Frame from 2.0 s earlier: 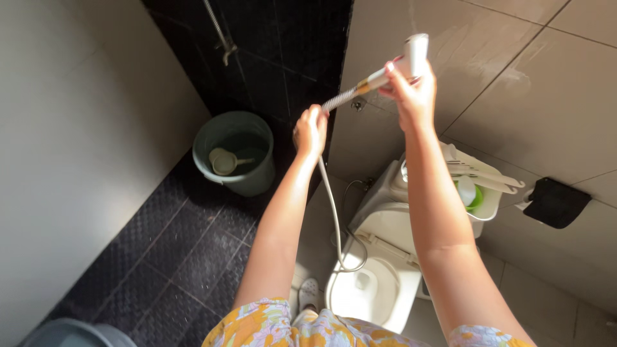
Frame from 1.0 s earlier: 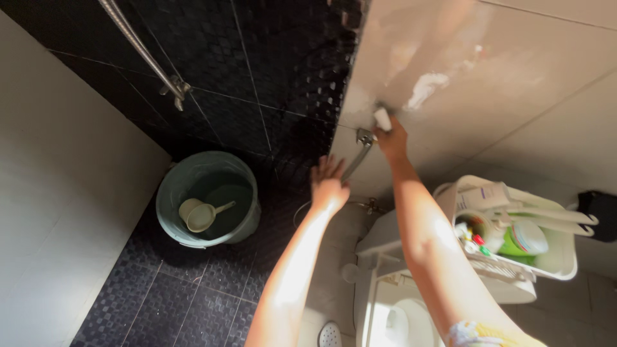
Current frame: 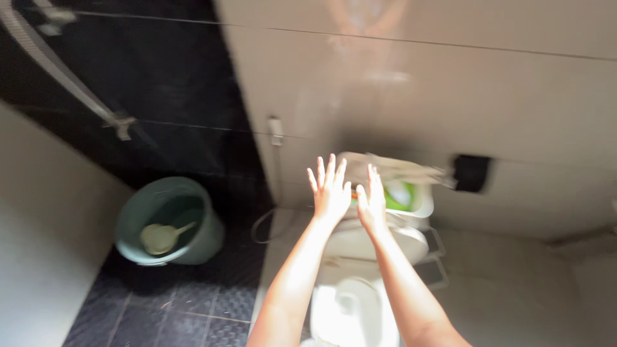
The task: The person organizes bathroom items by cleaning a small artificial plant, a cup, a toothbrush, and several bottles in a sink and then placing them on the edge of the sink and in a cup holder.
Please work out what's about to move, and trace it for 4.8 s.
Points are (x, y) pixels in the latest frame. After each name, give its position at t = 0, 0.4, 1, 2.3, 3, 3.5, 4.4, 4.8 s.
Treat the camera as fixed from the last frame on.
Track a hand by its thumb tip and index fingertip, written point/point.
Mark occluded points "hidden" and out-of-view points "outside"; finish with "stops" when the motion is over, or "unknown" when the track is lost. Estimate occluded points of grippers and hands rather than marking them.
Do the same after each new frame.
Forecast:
left hand: (349, 185)/(343, 161) (545, 298)/(550, 261) outside outside outside outside outside outside
right hand: (359, 188)/(370, 166) (542, 302)/(574, 285) outside outside outside outside outside outside

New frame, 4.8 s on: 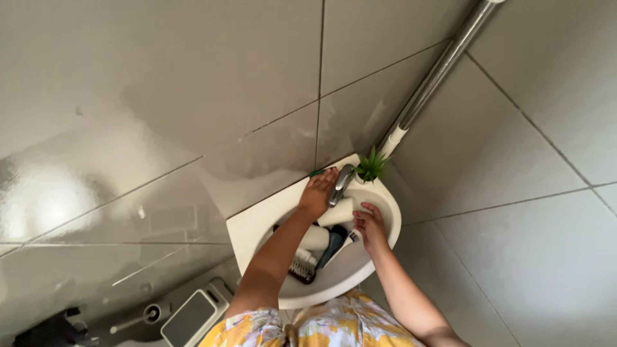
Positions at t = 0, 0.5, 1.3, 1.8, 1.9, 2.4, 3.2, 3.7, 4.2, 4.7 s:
green scouring pad: (319, 173) (312, 180) (365, 250) (380, 259) (383, 251) (331, 266) (281, 203) (374, 191) (363, 243) (363, 243)
left hand: (327, 192)/(337, 169) (328, 196)/(330, 175) (311, 262)/(307, 250) (303, 272)/(292, 252) (302, 266)/(286, 250) (281, 259)/(272, 253) (306, 260)/(292, 236) (320, 249)/(308, 226) (315, 256)/(306, 243) (240, 310)/(222, 307)
right hand: (360, 213)/(362, 205) (357, 207)/(358, 198) (382, 262)/(371, 251) (383, 261)/(380, 257) (383, 258)/(384, 255) (334, 270)/(330, 263) (289, 214)/(278, 204) (376, 200)/(376, 194) (383, 167)/(381, 161) (248, 293)/(242, 288)

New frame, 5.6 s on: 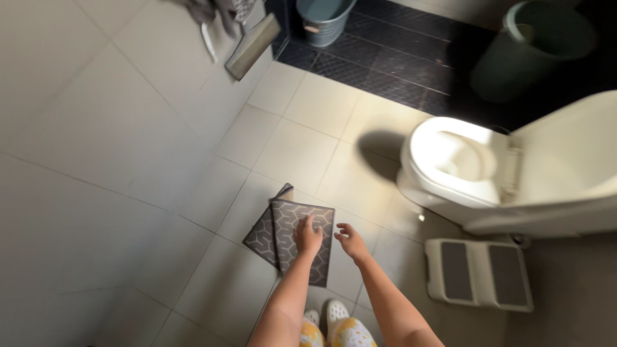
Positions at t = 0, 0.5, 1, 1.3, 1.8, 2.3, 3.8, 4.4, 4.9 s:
gray patterned floor mat: (292, 239) (283, 223) (276, 226) (273, 219) (318, 200) (408, 245) hidden hidden hidden
left hand: (320, 226)/(313, 214) (281, 227)/(259, 223) (299, 236)/(284, 218) (291, 245)/(294, 232) (335, 205)/(328, 204) (398, 237)/(383, 221) unknown
right hand: (335, 234)/(338, 224) (310, 201)/(314, 192) (311, 216)/(313, 209) (318, 211)/(320, 205) (328, 232)/(335, 209) (440, 269)/(440, 238) unknown

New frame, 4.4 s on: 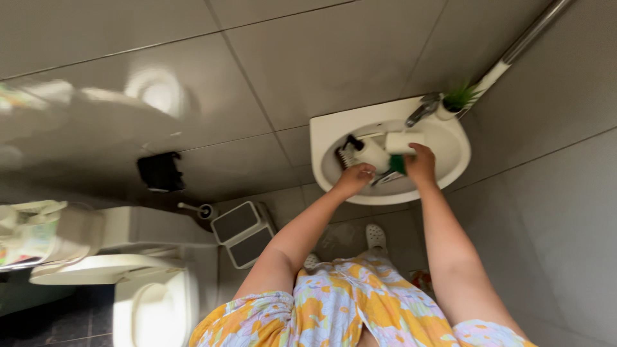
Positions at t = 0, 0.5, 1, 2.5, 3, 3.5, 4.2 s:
white cup: (403, 143) (410, 158) (425, 147) (416, 147) (415, 168) (407, 167) (414, 167)
left hand: (373, 174)/(374, 169) (397, 166)/(396, 166) (398, 160)/(395, 152) (413, 153)/(395, 136) (401, 140)/(398, 153) (407, 144)/(411, 151) (407, 140)/(399, 145)
right hand: (404, 155)/(408, 145) (403, 170)/(410, 139) (418, 159)/(426, 138) (429, 140)/(410, 145) (413, 150)/(413, 142) (406, 138)/(400, 140) (410, 139)/(402, 139)

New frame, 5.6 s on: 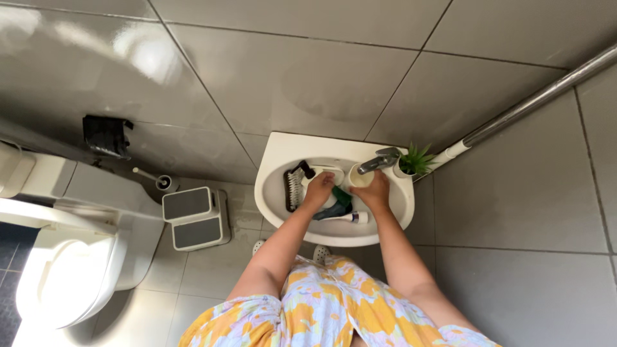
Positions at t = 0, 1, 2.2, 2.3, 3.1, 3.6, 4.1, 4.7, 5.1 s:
white cup: (360, 177) (352, 189) (339, 120) (323, 150) (357, 181) (369, 188) (364, 196) (383, 189) (383, 189)
white bottle with black pump: (310, 179) (310, 179) (310, 179) (310, 179) (310, 179) (310, 179) (317, 187) (319, 192) (325, 187)
left hand: (330, 181)/(332, 176) (333, 187)/(335, 175) (289, 89)/(260, 82) (293, 109)/(267, 108) (337, 188)/(340, 177) (336, 189)/(340, 175) (331, 202)/(336, 184) (325, 198)/(333, 183) (328, 207)/(332, 198)
right hand: (348, 188)/(366, 170) (348, 193)/(366, 171) (375, 119)/(395, 95) (351, 162)/(374, 128) (348, 191)/(365, 172) (351, 192)/(366, 177) (365, 188)/(379, 185) (342, 186)/(338, 176) (344, 180)/(349, 174)

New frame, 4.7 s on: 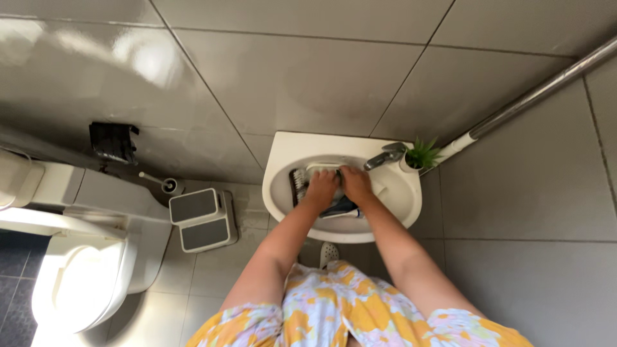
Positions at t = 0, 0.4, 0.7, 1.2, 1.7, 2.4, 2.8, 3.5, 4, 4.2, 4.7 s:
white bottle with black pump: (321, 186) (326, 180) (330, 176) (318, 168) stops
white oval tray: (325, 169) (340, 162) (353, 159) (359, 179) (347, 167) (361, 174) (350, 178) (378, 173) (362, 168) (357, 178) (361, 179)
left hand: (329, 193)/(336, 177) (332, 201)/(336, 192) (335, 187)/(336, 174) (359, 175)/(352, 158) (344, 159)/(363, 172) (363, 161)/(361, 158) (357, 175)/(359, 174) (380, 185)/(371, 168) (369, 169)/(364, 165) (359, 175)/(366, 177) (345, 169)/(350, 172)
right hand: (345, 180)/(341, 170) (347, 173)/(352, 168) (353, 169)/(358, 166) (356, 187)/(359, 173) (347, 175)/(355, 155) (362, 172)/(369, 161) (367, 158)/(366, 155) (386, 169)/(372, 166) (374, 163)/(356, 165) (373, 154)/(366, 153) (387, 176)/(383, 168)

